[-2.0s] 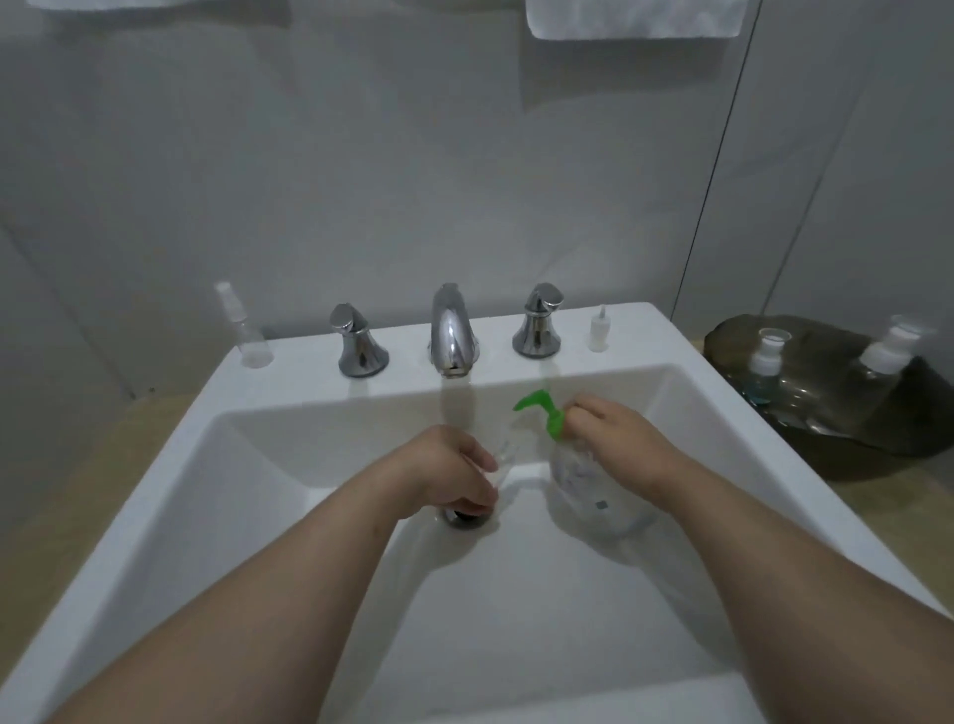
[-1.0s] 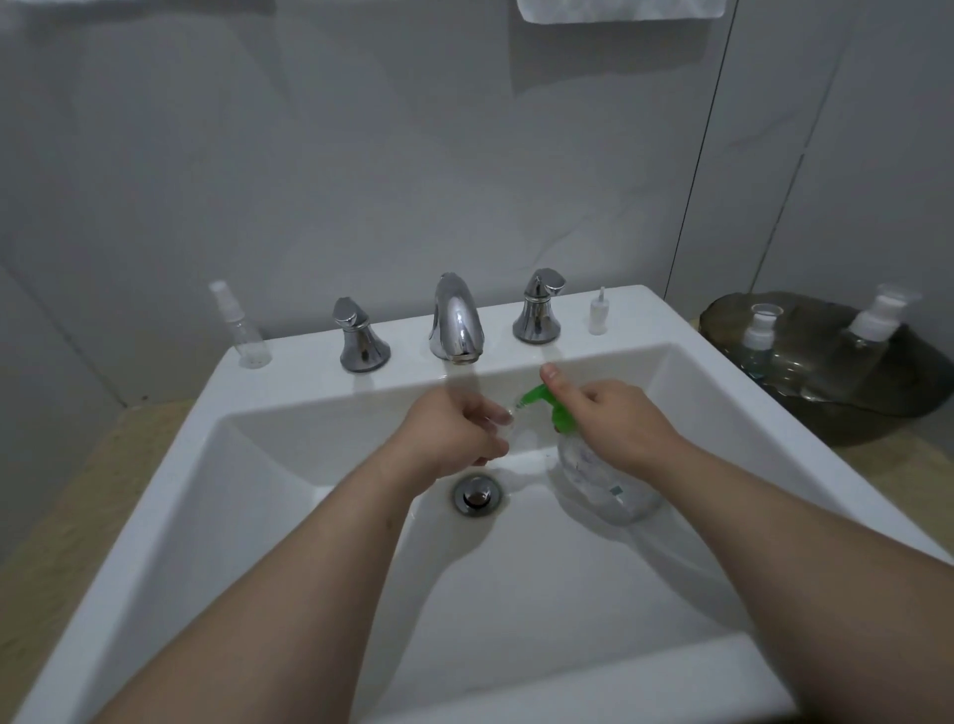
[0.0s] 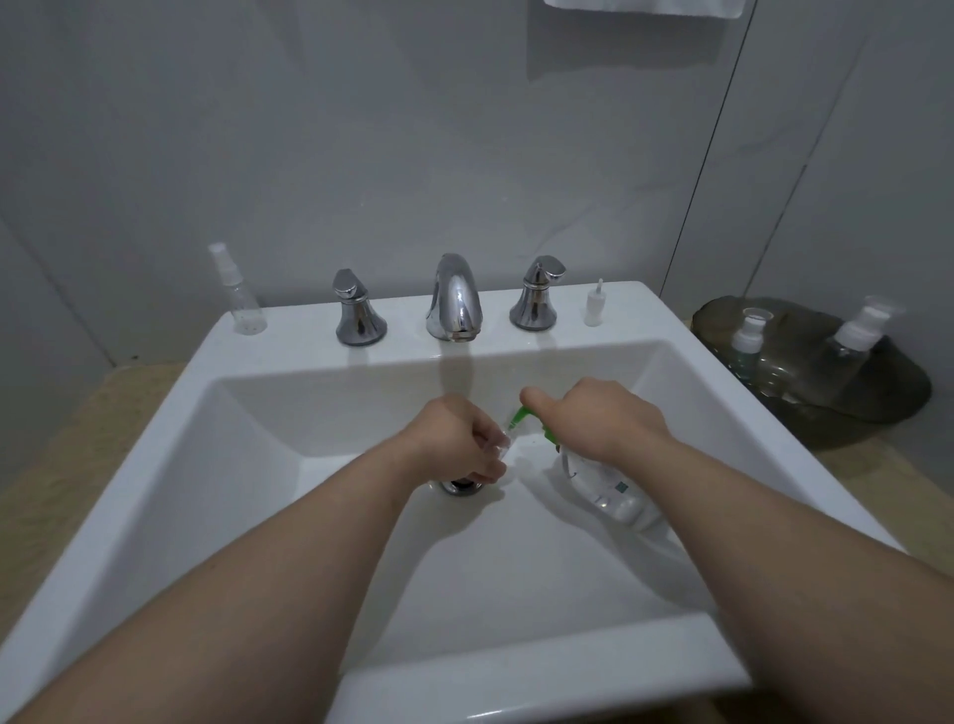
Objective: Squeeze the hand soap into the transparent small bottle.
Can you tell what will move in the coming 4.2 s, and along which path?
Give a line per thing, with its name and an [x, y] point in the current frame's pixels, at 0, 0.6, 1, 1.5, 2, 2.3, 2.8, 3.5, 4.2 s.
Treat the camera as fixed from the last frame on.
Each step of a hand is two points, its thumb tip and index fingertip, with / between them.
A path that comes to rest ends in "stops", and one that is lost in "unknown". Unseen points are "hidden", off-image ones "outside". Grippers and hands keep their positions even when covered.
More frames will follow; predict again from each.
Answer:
clear soap bottle with green pump: [602, 478] [605, 477] [603, 468] [599, 455] stops
small transparent bottle: [499, 449] [509, 449] [502, 440] [505, 423] [505, 427] [507, 429] [509, 434] [507, 423] [507, 423]
left hand: [495, 472]/[497, 459] [502, 474]/[506, 455] [503, 472]/[499, 444] [508, 453]/[510, 429] [510, 454]/[506, 435] [511, 456]/[497, 426] [508, 456]/[499, 432] stops
right hand: [535, 389]/[569, 433] [540, 397]/[574, 429] [532, 375]/[574, 425] [543, 359]/[586, 420] [553, 369]/[587, 414] [554, 376]/[590, 412] [552, 380]/[576, 420] [541, 360]/[584, 421] [551, 369]/[579, 418]

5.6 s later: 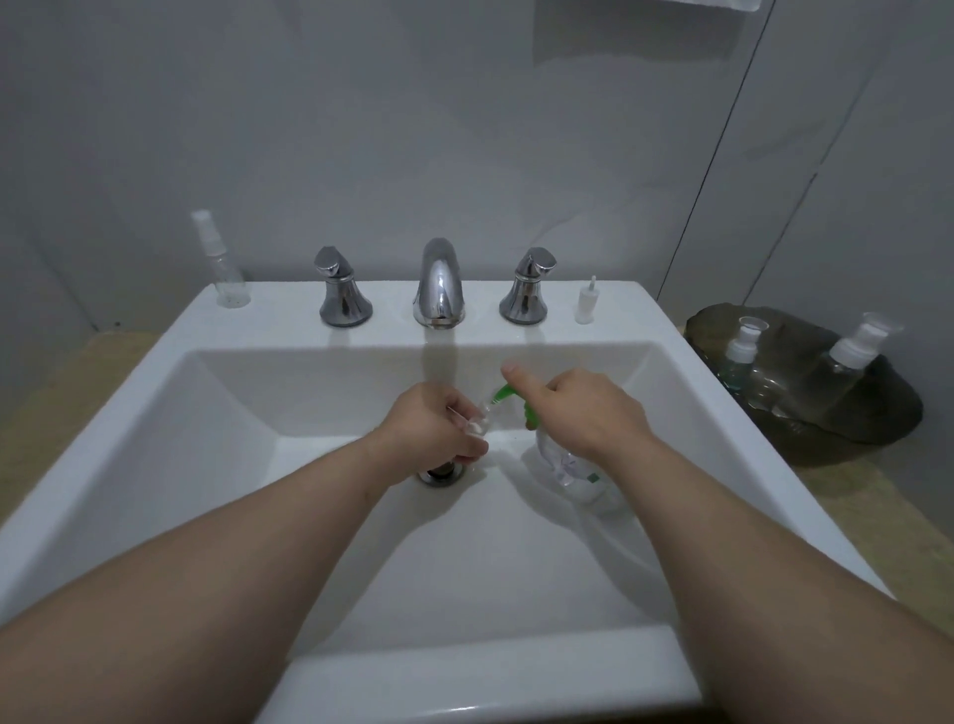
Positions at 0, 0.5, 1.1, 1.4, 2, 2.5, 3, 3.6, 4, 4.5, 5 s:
small transparent bottle: [479, 422] [482, 424] [495, 415] [496, 412] [498, 419] [484, 420] [492, 418] [492, 415] [492, 417] [494, 424] [488, 414]
left hand: [478, 449]/[475, 426] [488, 445]/[485, 425] [492, 442]/[486, 426] [494, 440]/[489, 424] [497, 445]/[491, 432] [487, 441]/[479, 433] [498, 444]/[483, 444] [496, 439]/[484, 440] [497, 441]/[483, 436] [498, 447]/[480, 448] [494, 437]/[481, 438]
right hand: [509, 360]/[554, 423] [511, 365]/[545, 425] [532, 361]/[552, 421] [534, 358]/[544, 419] [537, 369]/[541, 420] [508, 360]/[533, 426] [511, 359]/[535, 420] [515, 358]/[536, 413] [517, 365]/[532, 422] [520, 367]/[531, 419] [505, 355]/[531, 417]

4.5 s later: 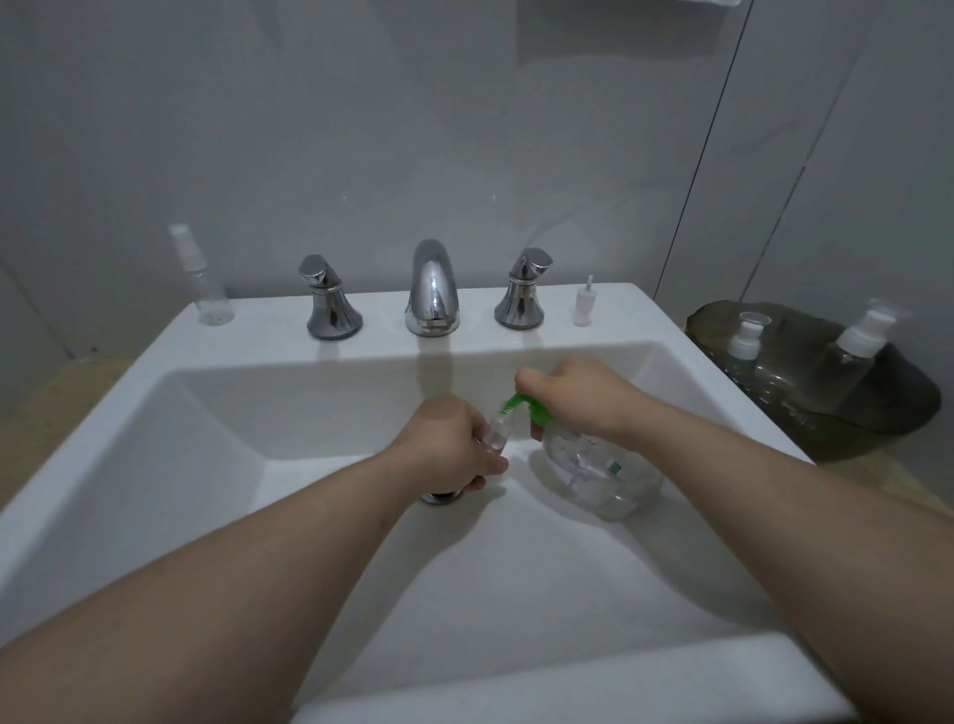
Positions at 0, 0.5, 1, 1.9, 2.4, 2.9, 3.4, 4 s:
small transparent bottle: [495, 434] [488, 424] [473, 434] [471, 438] [480, 443] [474, 431] [475, 431] [481, 436]
left hand: [501, 459]/[481, 461] [496, 448]/[482, 450] [482, 456]/[462, 458] [479, 459]/[462, 464] [486, 465]/[468, 470] [479, 453]/[467, 460] [480, 454]/[468, 455] [487, 459]/[472, 459]
right hand: [520, 373]/[534, 427] [504, 359]/[535, 425] [521, 450]/[481, 376] [510, 467]/[479, 391] [511, 456]/[490, 402] [510, 444]/[480, 386] [511, 433]/[485, 389] [508, 435]/[493, 399]

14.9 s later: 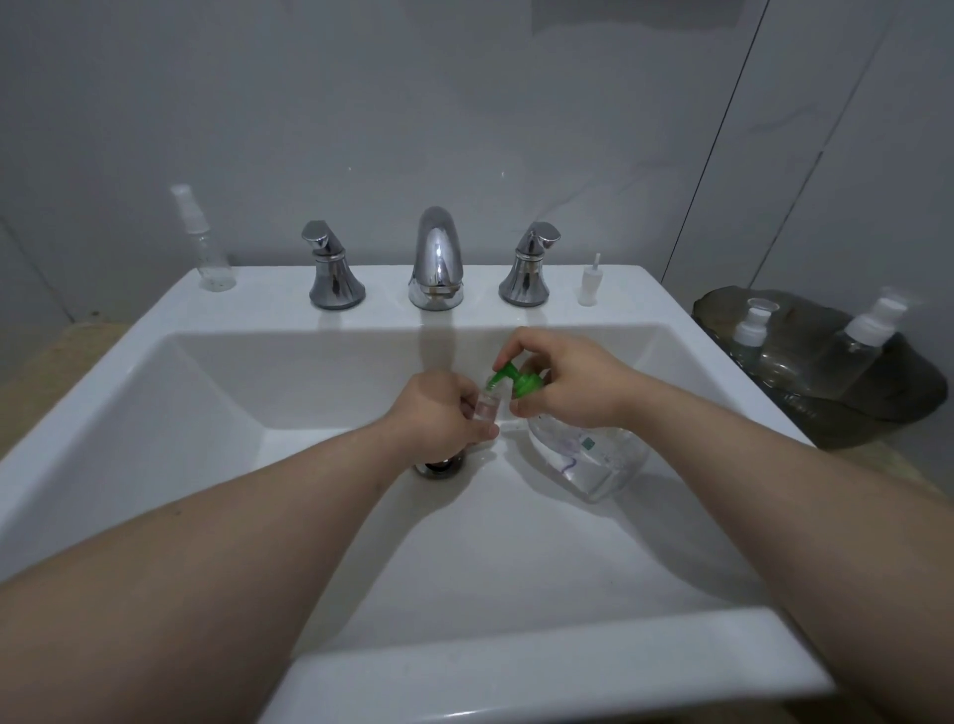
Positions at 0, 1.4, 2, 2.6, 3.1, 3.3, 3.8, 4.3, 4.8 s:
clear soap bottle with green pump: [578, 440] [579, 441] [578, 441] [579, 441] [577, 440] [578, 440] [578, 441] [570, 422] [563, 424]
small transparent bottle: [484, 409] [479, 410] [482, 414] [481, 417] [479, 415] [480, 414] [479, 415] [480, 414] [498, 380]
left hand: [495, 428]/[477, 422] [488, 427]/[468, 425] [490, 433]/[469, 431] [491, 436]/[468, 433] [489, 429]/[465, 430] [490, 431]/[466, 430] [493, 436]/[470, 432] [489, 433]/[468, 430] [503, 407]/[480, 413]
right hand: [512, 408]/[500, 371] [512, 409]/[496, 366] [512, 412]/[499, 370] [512, 410]/[499, 370] [512, 410]/[495, 367] [511, 410]/[495, 365] [510, 410]/[495, 369] [546, 368]/[536, 316] [614, 250]/[617, 316]

